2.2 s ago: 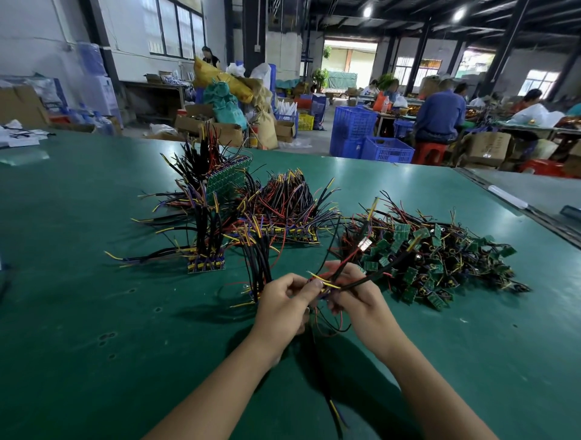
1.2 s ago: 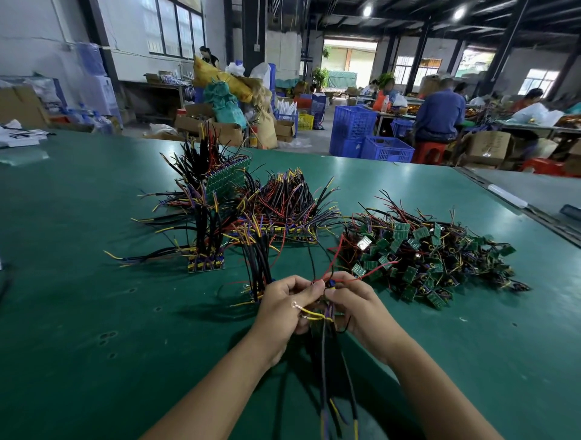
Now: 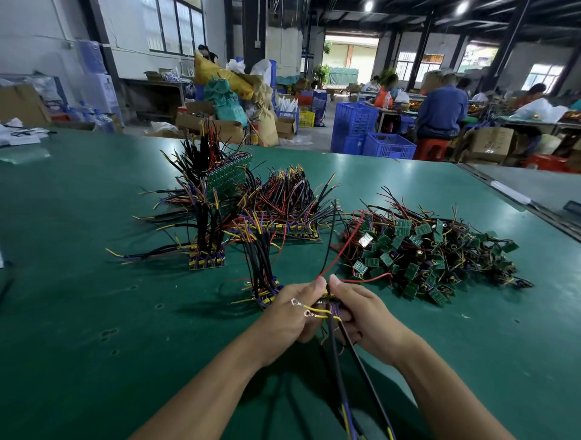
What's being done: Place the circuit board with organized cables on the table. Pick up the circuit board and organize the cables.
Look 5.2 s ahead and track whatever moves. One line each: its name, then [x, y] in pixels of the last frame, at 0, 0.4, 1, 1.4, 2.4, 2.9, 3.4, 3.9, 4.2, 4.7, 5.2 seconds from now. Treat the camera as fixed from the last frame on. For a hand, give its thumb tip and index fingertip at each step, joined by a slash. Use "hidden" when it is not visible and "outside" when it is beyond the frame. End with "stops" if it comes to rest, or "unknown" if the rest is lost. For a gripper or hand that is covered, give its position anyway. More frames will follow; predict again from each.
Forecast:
small green circuit boards with cables: [327, 298] [325, 291] [313, 277] [314, 279] [333, 278] [318, 279] [315, 270] [298, 266] [329, 281] [344, 288] [378, 269]
left hand: [325, 273]/[342, 311] [322, 272]/[327, 313] [314, 275]/[317, 285] [309, 283]/[316, 279] [308, 288]/[308, 275] [312, 279]/[299, 270] [348, 294]/[343, 284] [307, 265]/[322, 277] [315, 285]/[334, 263] [336, 297]/[333, 270] [317, 284]/[311, 257]
right hand: [329, 274]/[337, 307] [332, 271]/[318, 296] [330, 283]/[320, 265] [310, 303]/[309, 275] [324, 291]/[321, 279] [299, 316]/[300, 282] [312, 303]/[309, 254] [332, 283]/[336, 239] [335, 285]/[339, 235] [327, 307]/[326, 274] [369, 278]/[369, 275]

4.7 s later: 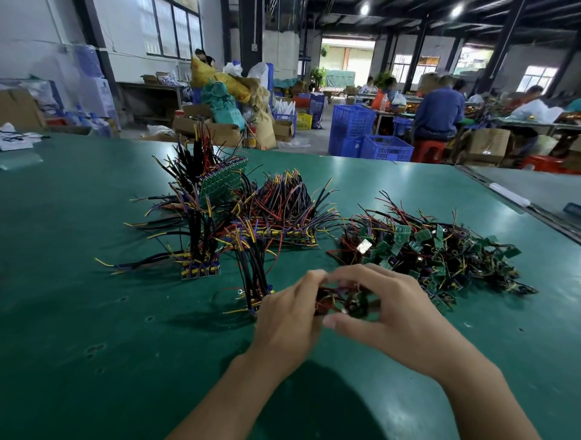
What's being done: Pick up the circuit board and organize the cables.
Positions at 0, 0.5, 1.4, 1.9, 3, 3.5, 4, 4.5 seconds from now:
small green circuit boards with cables: [341, 300] [377, 278] [383, 217] hidden hidden hidden hidden hidden
circuit board panel with black, red and yellow cables: [256, 290] [256, 290] [256, 290] [252, 284] [303, 289] [325, 290] [323, 288] [313, 288]
left hand: [333, 308]/[330, 280] [314, 294]/[307, 265] [315, 301]/[306, 266] [264, 279]/[254, 269] [268, 263]/[286, 295] [288, 282]/[297, 291] [295, 286]/[299, 284] [310, 298]/[309, 281]
right hand: [323, 321]/[322, 285] [367, 288]/[367, 285] [362, 219]/[375, 214] [355, 227]/[372, 209] [294, 305]/[309, 283] [328, 271]/[320, 282] [330, 270]/[313, 280] [327, 269]/[297, 287]

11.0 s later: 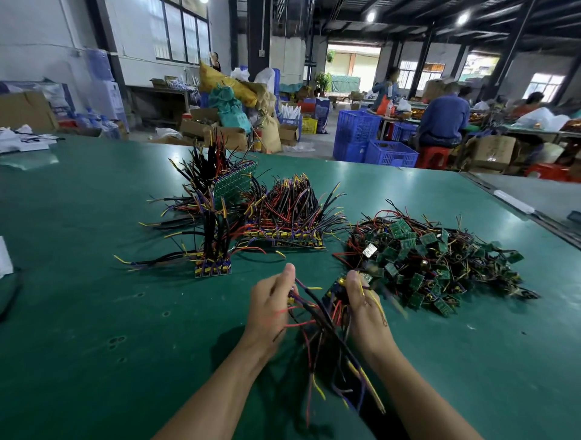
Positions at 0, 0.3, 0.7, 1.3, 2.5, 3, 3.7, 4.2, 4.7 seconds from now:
circuit board panel with black, red and yellow cables: [336, 299] [335, 296] [341, 293] [310, 323] [318, 339] stops
pair of small circuit boards with cables: [293, 298] [254, 278] [215, 269] [253, 266] [317, 290] [320, 294] [318, 281] [319, 288] [322, 290]
left hand: [294, 258]/[290, 299] [247, 248]/[257, 266] [193, 253]/[222, 269] [242, 251]/[268, 260] [311, 275]/[306, 289] [313, 279]/[311, 314] [309, 269]/[312, 299] [310, 271]/[320, 304] [318, 286]/[327, 299]
right hand: [350, 276]/[334, 270] [347, 283]/[335, 285] [349, 277]/[344, 285] [308, 316]/[305, 294] [312, 292]/[307, 295] [320, 296]/[312, 296] [334, 276]/[320, 278] [326, 291]/[311, 282] [317, 284]/[306, 278]

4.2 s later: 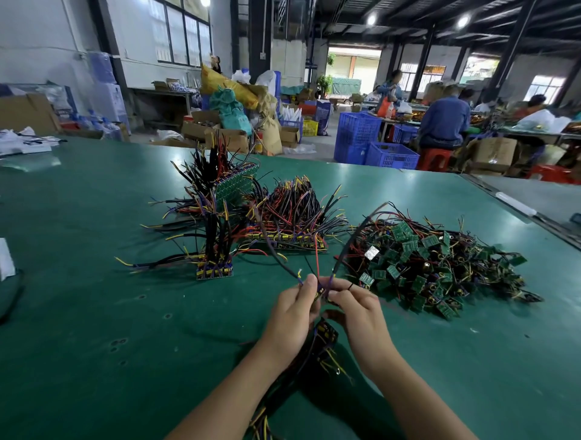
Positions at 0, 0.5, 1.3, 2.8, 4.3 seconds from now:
circuit board panel with black, red and yellow cables: [322, 341] [322, 341] [322, 341] [322, 341] [355, 352]
pair of small circuit boards with cables: [321, 290] [324, 292] [315, 294] [386, 212] hidden
left hand: [312, 274]/[322, 307] [320, 288]/[329, 302] [337, 328]/[333, 281] [288, 289]/[293, 275] [274, 309]/[285, 291]
right hand: [328, 293]/[312, 285] [320, 286]/[308, 281] [314, 299]/[305, 307] [373, 213]/[369, 204] [355, 358]/[319, 334]

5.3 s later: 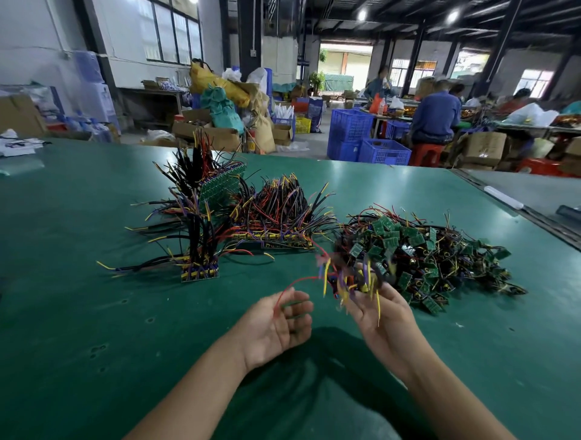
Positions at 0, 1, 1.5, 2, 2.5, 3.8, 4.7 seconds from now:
circuit board panel with black, red and yellow cables: [356, 283] [332, 310] [337, 307] [340, 315] [336, 319] [358, 298] [344, 335]
single small circuit board with cables: hidden hidden hidden hidden hidden [245, 282] [255, 298]
left hand: [300, 293]/[310, 299] [321, 297]/[325, 305] [325, 297]/[325, 307] [329, 305]/[326, 330] [329, 295]/[333, 336] [247, 264]/[245, 302] [337, 316]/[340, 344]
right hand: [354, 298]/[356, 272] [334, 291]/[329, 307] [346, 304]/[340, 317] [333, 309]/[334, 321] [329, 297]/[343, 337] [351, 282]/[324, 293] [333, 325]/[310, 294]

